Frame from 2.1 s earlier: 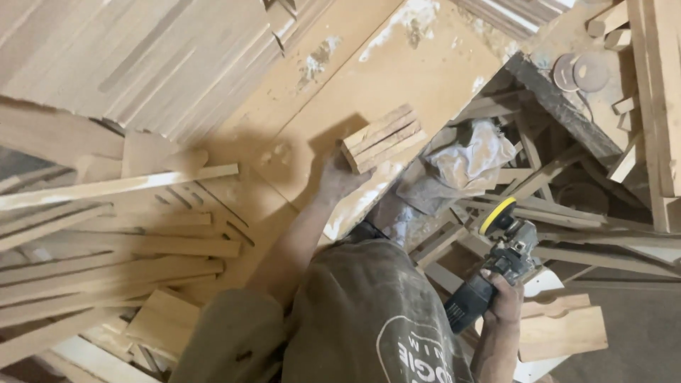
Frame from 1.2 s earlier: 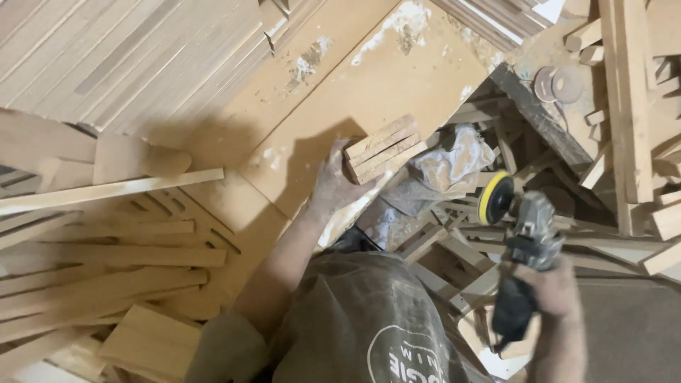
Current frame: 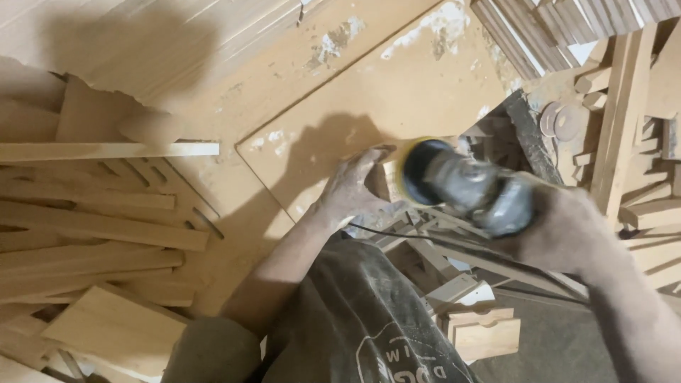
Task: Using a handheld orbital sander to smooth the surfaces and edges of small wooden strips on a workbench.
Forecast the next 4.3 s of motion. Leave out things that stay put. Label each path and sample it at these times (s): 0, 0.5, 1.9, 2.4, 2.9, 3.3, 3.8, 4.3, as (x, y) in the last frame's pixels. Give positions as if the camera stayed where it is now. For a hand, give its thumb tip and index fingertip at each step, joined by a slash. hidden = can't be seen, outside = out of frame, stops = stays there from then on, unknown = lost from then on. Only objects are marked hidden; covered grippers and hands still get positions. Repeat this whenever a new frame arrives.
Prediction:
handheld sander with yellow disc: (490, 200) (477, 216) (474, 213) (521, 212) (500, 213) (550, 211) (486, 297) (469, 277)
stack of small wooden boards: (402, 173) (412, 171) (411, 169) (411, 172) (410, 167) (410, 166) (386, 164) (378, 165)
left hand: (403, 208)/(398, 150) (399, 202)/(392, 154) (391, 200)/(386, 154) (400, 209)/(392, 152) (395, 203)/(392, 151) (392, 198)/(382, 148) (394, 180)/(393, 148) (361, 193)/(356, 143)
right hand: (496, 242)/(496, 196) (496, 253)/(485, 202) (489, 252)/(487, 207) (524, 254)/(529, 207) (506, 255)/(504, 212) (539, 247)/(553, 217) (478, 290)/(481, 280) (449, 279)/(455, 276)

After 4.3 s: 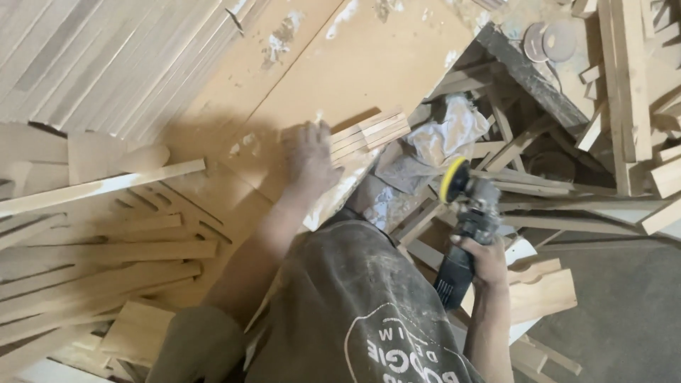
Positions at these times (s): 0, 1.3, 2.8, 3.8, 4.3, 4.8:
handheld sander with yellow disc: (471, 229) (461, 135) (350, 172) (372, 163) (372, 190) (461, 209)
stack of small wooden boards: (351, 141) (354, 149) (366, 142) (365, 142) (362, 144) (359, 142)
left hand: (342, 172)/(324, 126) (333, 183)/(321, 151) (325, 177)/(309, 145) (324, 186)/(308, 148) (320, 189)/(305, 151) (327, 179)/(305, 145)
right hand: (449, 236)/(458, 232) (451, 166)/(471, 148) (364, 204)/(375, 174) (379, 198)/(393, 169) (395, 215)/(395, 195) (434, 229)/(444, 214)

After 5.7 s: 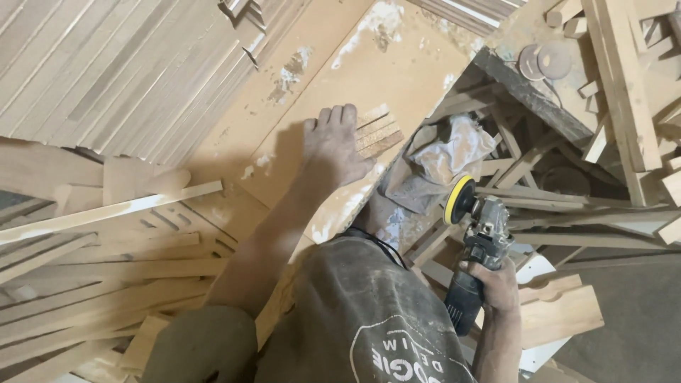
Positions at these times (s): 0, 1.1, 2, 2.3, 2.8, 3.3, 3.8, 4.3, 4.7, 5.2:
handheld sander with yellow disc: (480, 253) (475, 252) (398, 175) (424, 147) (424, 141) (410, 164) (386, 193) (460, 168) (393, 173) (349, 175)
stack of small wooden boards: (367, 136) (337, 157) (344, 164) (342, 166) (340, 166) (339, 165) (337, 164) (335, 162) (345, 166) (349, 162)
left hand: (375, 159)/(351, 118) (350, 173)/(342, 143) (321, 196)/(310, 171) (322, 195)/(312, 169) (319, 197)/(310, 170) (317, 195)/(305, 169) (317, 193)/(303, 169) (313, 197)/(292, 156) (317, 201)/(297, 171) (319, 197)/(301, 165)
right hand: (454, 261)/(466, 255) (449, 264)/(462, 260) (407, 205)/(418, 177) (423, 178)/(440, 153) (423, 177)/(439, 153) (410, 198)/(427, 174) (400, 223)/(412, 197) (454, 199)/(471, 182) (394, 205)/(411, 178) (365, 203)/(367, 171)

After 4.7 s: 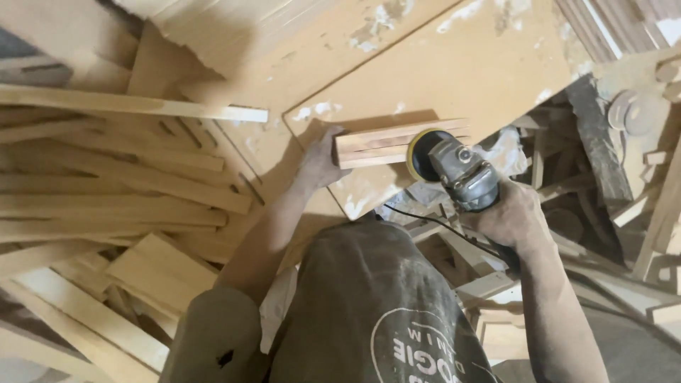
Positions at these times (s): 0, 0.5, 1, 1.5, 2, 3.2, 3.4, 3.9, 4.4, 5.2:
handheld sander with yellow disc: (466, 179) (423, 164) (445, 190) (397, 171) (531, 200) (524, 293) (532, 286) (593, 220) (536, 183) (600, 165)
stack of small wooden boards: (401, 144) (409, 142) (406, 142) (400, 138) (396, 139) (466, 139) (463, 128) (467, 132) (471, 130) (476, 134)
left hand: (357, 168)/(346, 128) (362, 165)/(353, 124) (354, 167)/(348, 126) (357, 164)/(350, 121) (349, 165)/(337, 128) (456, 162)/(443, 110) (437, 163)/(430, 115) (445, 174)/(433, 116) (448, 174)/(441, 115) (446, 172)/(440, 115)
right hand: (457, 214)/(480, 190) (432, 202)/(442, 166) (450, 230)/(466, 207) (408, 211)/(423, 184) (514, 216)/(526, 205) (516, 286)/(522, 290) (515, 278)/(525, 279) (573, 250)/(594, 225) (550, 231)/(553, 188) (585, 220)/(607, 184)

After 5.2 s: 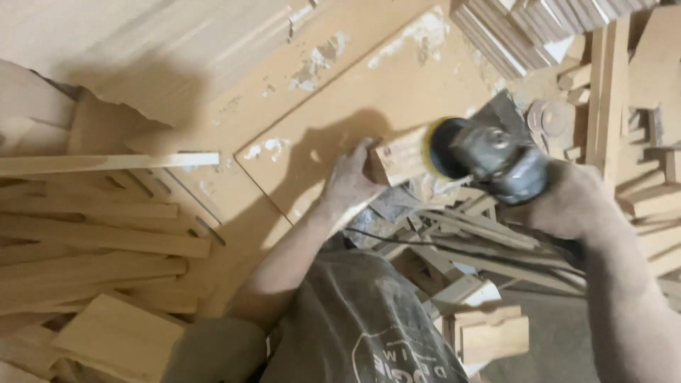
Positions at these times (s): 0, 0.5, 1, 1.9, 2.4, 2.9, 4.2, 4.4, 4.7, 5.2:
handheld sander with yellow disc: (509, 170) (522, 189) (478, 171) (518, 187) (483, 264) (477, 300) (476, 284) (471, 283) (467, 281) (467, 276)
stack of small wooden boards: (410, 155) (405, 153) (396, 162) (401, 154) (407, 161) (411, 110) (397, 99) stops
single notched wooden board with dark streak: hidden hidden hidden hidden hidden hidden (383, 156) (383, 158) (384, 151) (378, 178)
left hand: (390, 192)/(376, 143) (392, 189)/(373, 143) (391, 187)/(374, 143) (388, 191)/(371, 143) (399, 192)/(385, 126) (390, 102)/(361, 70) (349, 164)/(354, 157) (351, 166)/(350, 159) (352, 159)/(354, 150) (354, 202)/(367, 169)
right hand: (506, 219)/(519, 185) (517, 229)/(530, 201) (494, 222)/(485, 178) (520, 227)/(526, 187) (470, 252)/(476, 251) (472, 297)/(473, 288) (465, 281)/(472, 279) (460, 279)/(467, 275) (457, 277)/(462, 275) (459, 271)/(460, 270)

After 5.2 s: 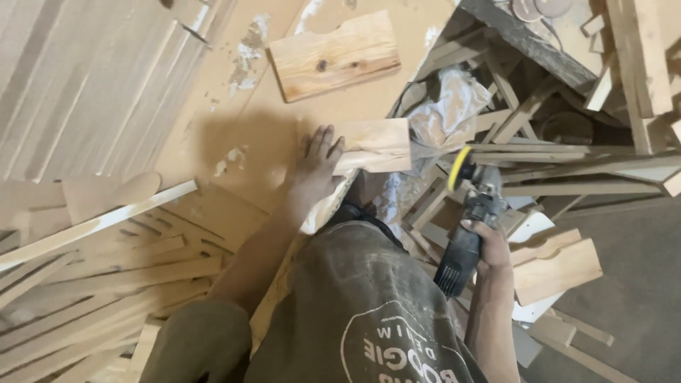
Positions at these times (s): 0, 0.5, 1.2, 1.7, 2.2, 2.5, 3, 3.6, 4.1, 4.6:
handheld sander with yellow disc: (473, 221) (440, 171) (446, 234) (418, 207) (441, 197) (466, 219) (452, 228) (437, 219) (454, 258) (453, 193)
left hand: (342, 177)/(342, 140) (351, 152)/(334, 117) (347, 169)/(333, 118) (343, 182)/(335, 127) (343, 183)/(335, 127) (349, 184)/(318, 136) (365, 168)/(343, 143) (375, 132)/(369, 99) (368, 134)/(350, 100) (349, 144)/(342, 116)
right hand: (461, 219)/(466, 217) (423, 175)/(431, 172) (433, 239)/(438, 236) (405, 236)/(428, 218) (425, 225)/(446, 211) (451, 225)/(462, 221) (437, 229)/(442, 225) (429, 223)/(427, 216) (444, 261)/(443, 246) (433, 194)/(440, 187)

